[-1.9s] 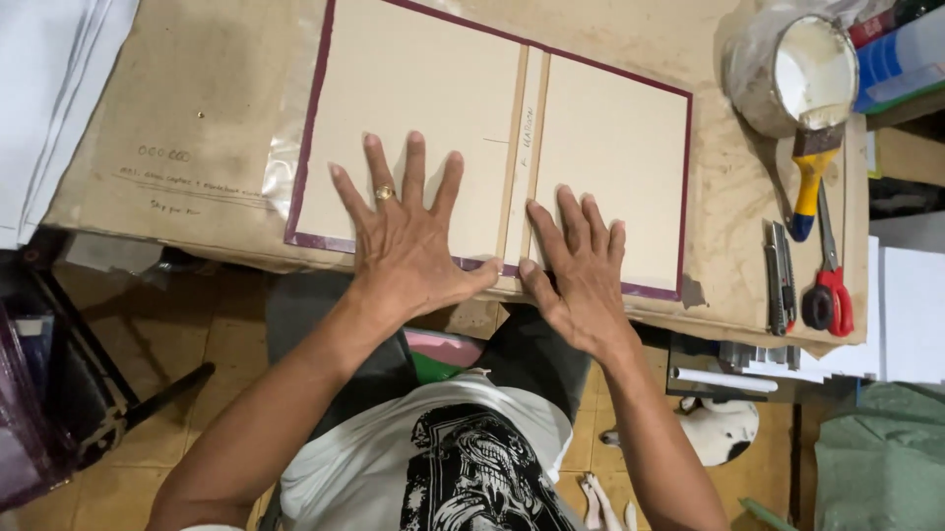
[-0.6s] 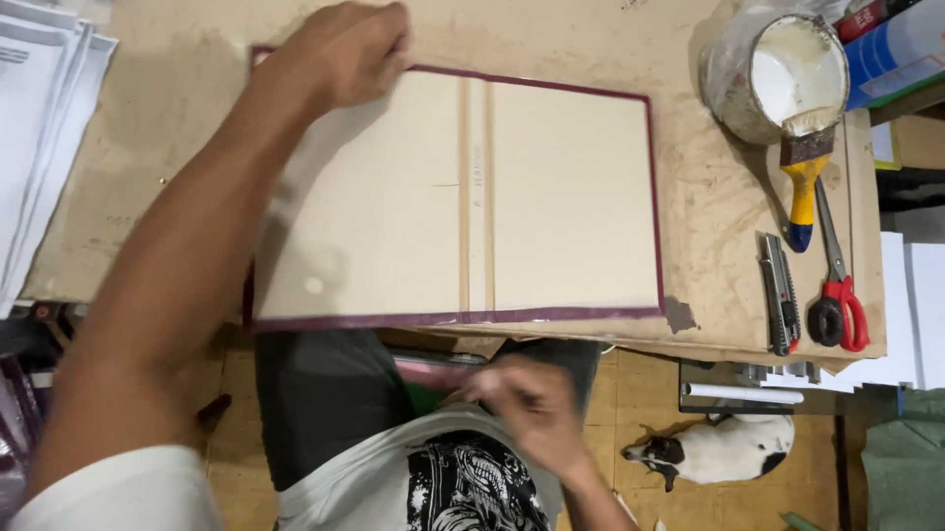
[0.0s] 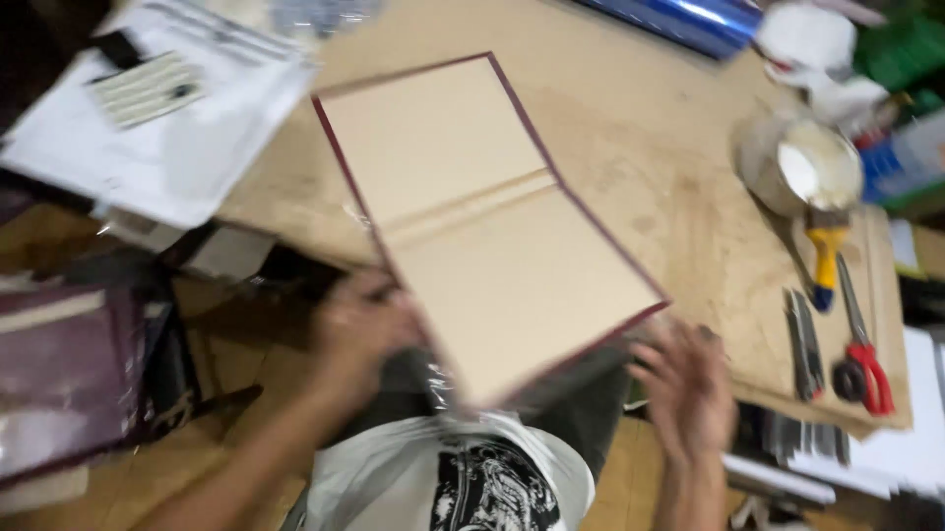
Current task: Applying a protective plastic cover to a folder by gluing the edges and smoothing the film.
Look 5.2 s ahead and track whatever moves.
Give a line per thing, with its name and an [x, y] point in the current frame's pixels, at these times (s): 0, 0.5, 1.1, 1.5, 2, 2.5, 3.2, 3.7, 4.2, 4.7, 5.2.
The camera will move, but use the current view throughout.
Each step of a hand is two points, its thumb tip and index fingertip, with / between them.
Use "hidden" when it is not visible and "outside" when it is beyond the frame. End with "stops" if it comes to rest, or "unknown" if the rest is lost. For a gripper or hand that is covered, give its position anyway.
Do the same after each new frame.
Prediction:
maroon-edged open folder with clear film: [475, 224] [543, 266] [542, 259] [558, 237] [542, 238] stops
red and black scissors: [859, 354] [859, 354] [859, 354] [859, 354] [853, 380] [708, 453] [445, 382] [490, 408] [590, 373] [555, 363] [608, 402]
left hand: [410, 303]/[388, 280] [501, 352]/[506, 343] [373, 299]/[376, 295] [383, 280]/[380, 289] [382, 289]/[380, 288] [370, 291]/[376, 292] [367, 295]/[375, 300] [350, 303]/[358, 310] [455, 361]/[466, 364] [487, 383]/[498, 379] [498, 358]/[514, 364]
right hand: [714, 346]/[679, 325] [654, 404]/[646, 401] [673, 401]/[674, 403] [738, 371]/[717, 393] [838, 409]/[854, 428] [707, 477]/[696, 460] [455, 421]/[451, 428] [492, 454]/[491, 447] [540, 423]/[544, 402] [496, 386]/[516, 374] [558, 427]/[572, 412]

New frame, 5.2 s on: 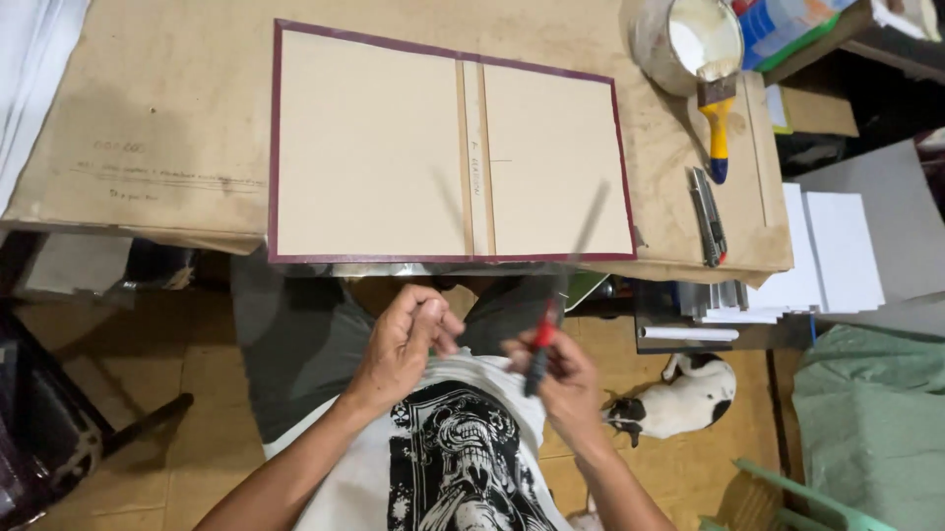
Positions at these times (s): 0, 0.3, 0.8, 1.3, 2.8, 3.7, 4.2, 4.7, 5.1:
red and black scissors: [552, 317] [621, 360] [623, 385] [615, 370] [609, 352] [686, 405] hidden hidden hidden
left hand: [435, 305]/[453, 305] [443, 302]/[446, 323] [427, 278]/[421, 321] [580, 293]/[565, 321] [616, 293]/[596, 319] [618, 319]/[615, 328] [515, 308]/[502, 348] [471, 303]/[488, 322] [425, 280]/[496, 308]
right hand: [510, 355]/[520, 336] [588, 385]/[589, 378] [596, 421]/[566, 422] [591, 408]/[557, 410] [568, 389]/[549, 396] [656, 421]/[653, 416] unknown

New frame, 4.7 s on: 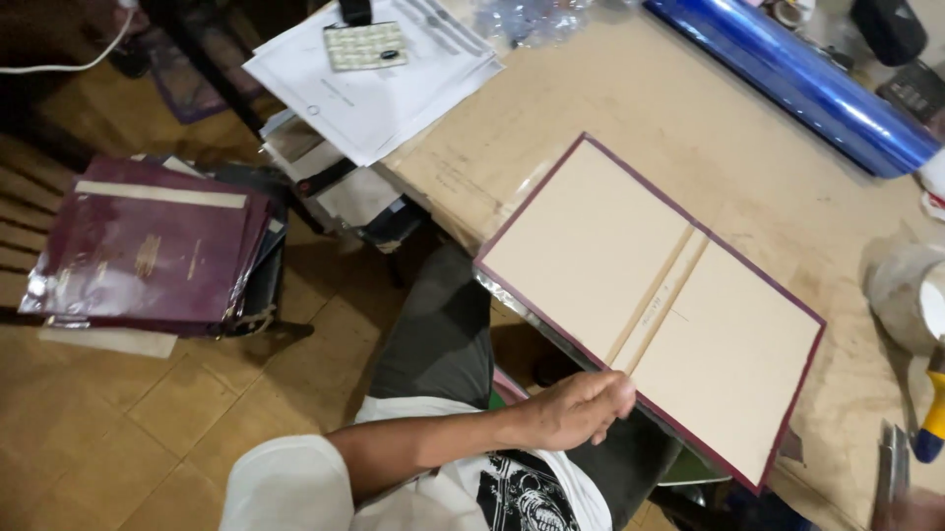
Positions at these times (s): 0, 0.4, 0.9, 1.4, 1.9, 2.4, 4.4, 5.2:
left hand: [625, 390]/[621, 419] [610, 346]/[642, 408] [624, 376]/[646, 379] [630, 393]/[629, 397] [625, 404]/[635, 393] [615, 430]/[621, 431] [429, 82]/[433, 63] [492, 194]/[493, 187]

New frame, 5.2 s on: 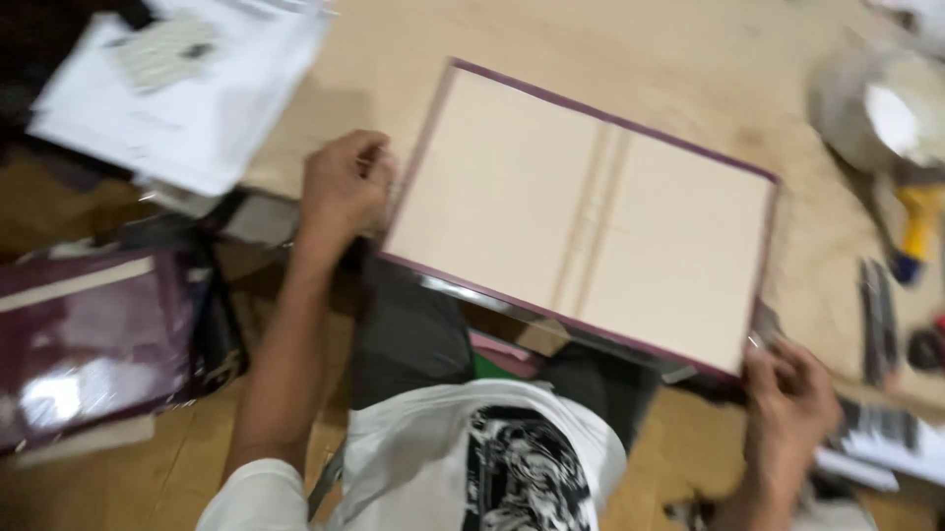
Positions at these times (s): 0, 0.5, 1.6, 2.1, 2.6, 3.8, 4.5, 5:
maroon-edged open folder with clear film: [583, 217] [589, 221] [602, 170] [601, 169] [604, 173] [594, 173] [598, 167] [600, 168]
left hand: [387, 165]/[386, 157] [375, 224]/[371, 244] [422, 177]/[401, 153] [422, 184]/[401, 160] [419, 190]/[395, 171] [414, 190]/[391, 177] [405, 189]/[379, 179] [403, 187]/[378, 181]
right hand: [757, 350]/[778, 342] [764, 343]/[783, 341] [776, 287]/[803, 279] [786, 290]/[804, 285] [783, 292]/[809, 289] [785, 292]/[808, 289] [777, 282]/[802, 277] [778, 285]/[799, 279]

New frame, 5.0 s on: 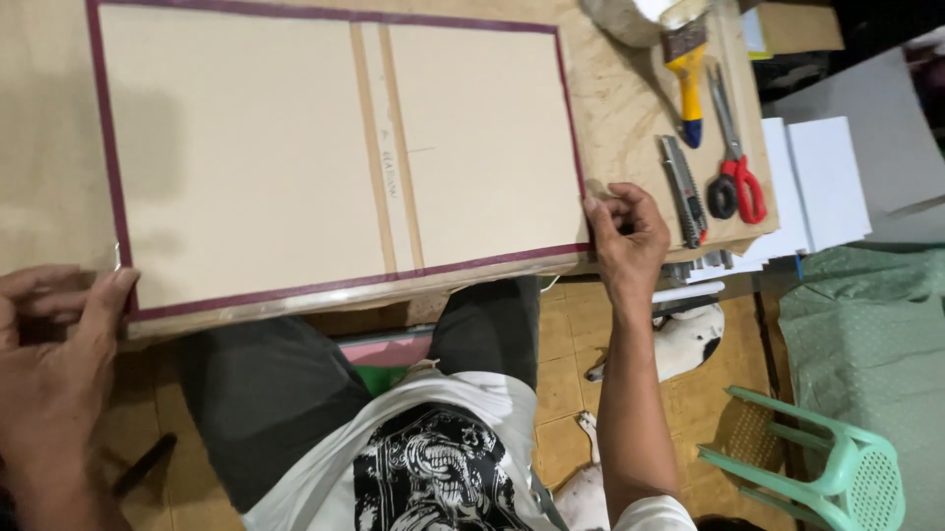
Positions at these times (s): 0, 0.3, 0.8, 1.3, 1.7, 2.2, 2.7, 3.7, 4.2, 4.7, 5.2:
yellow-handled glue brush: [687, 71] [685, 70] [724, 88] [550, 396] [632, 307] [462, 413] [557, 307] [404, 375] [356, 417] [255, 379] [181, 479]
left hand: [121, 267]/[73, 276] [146, 260]/[74, 243] [452, 270]/[428, 212] [459, 268]/[429, 215] [462, 266]/[429, 217] [409, 230]/[423, 216] [376, 213]/[408, 215] [361, 259]/[374, 161] [321, 255]/[324, 162] [313, 261]/[300, 161] [284, 251]/[280, 157]
right hand: [592, 201]/[608, 188] [684, 114]/[677, 115] [700, 92]/[692, 99] [540, 376]/[533, 371] [601, 311]/[613, 304] [481, 414]/[472, 410] [550, 340]/[531, 320] [408, 395]/[391, 399] [368, 422]/[344, 434] [232, 407]/[227, 411] [194, 479]/[170, 498]

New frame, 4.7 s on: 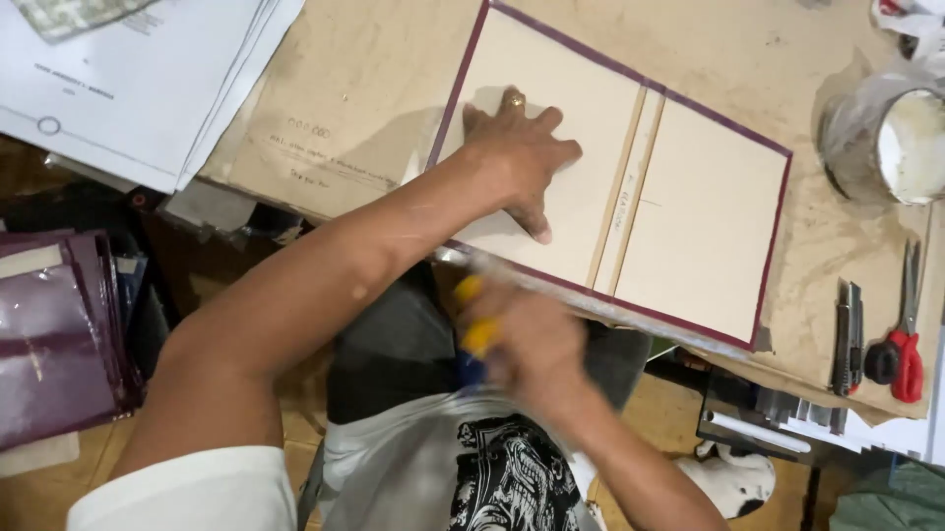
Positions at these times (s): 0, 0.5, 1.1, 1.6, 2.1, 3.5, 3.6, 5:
yellow-handled glue brush: [475, 313] [395, 360] [401, 308] [364, 346] [427, 297] [713, 356] [638, 368] [795, 377]
left hand: [544, 244]/[563, 165] [525, 227]/[551, 156] [523, 229]/[550, 146] [520, 224]/[550, 140] [526, 232]/[554, 141] [633, 270]/[649, 209] [637, 275]/[654, 208] [666, 287]/[665, 189]
right hand: [471, 325]/[474, 325] [424, 364]/[404, 370] [401, 318]/[386, 314] [391, 365]/[362, 340] [457, 320]/[460, 323] [696, 350]/[694, 339] [643, 390]/[633, 376] [711, 412]/[708, 398]

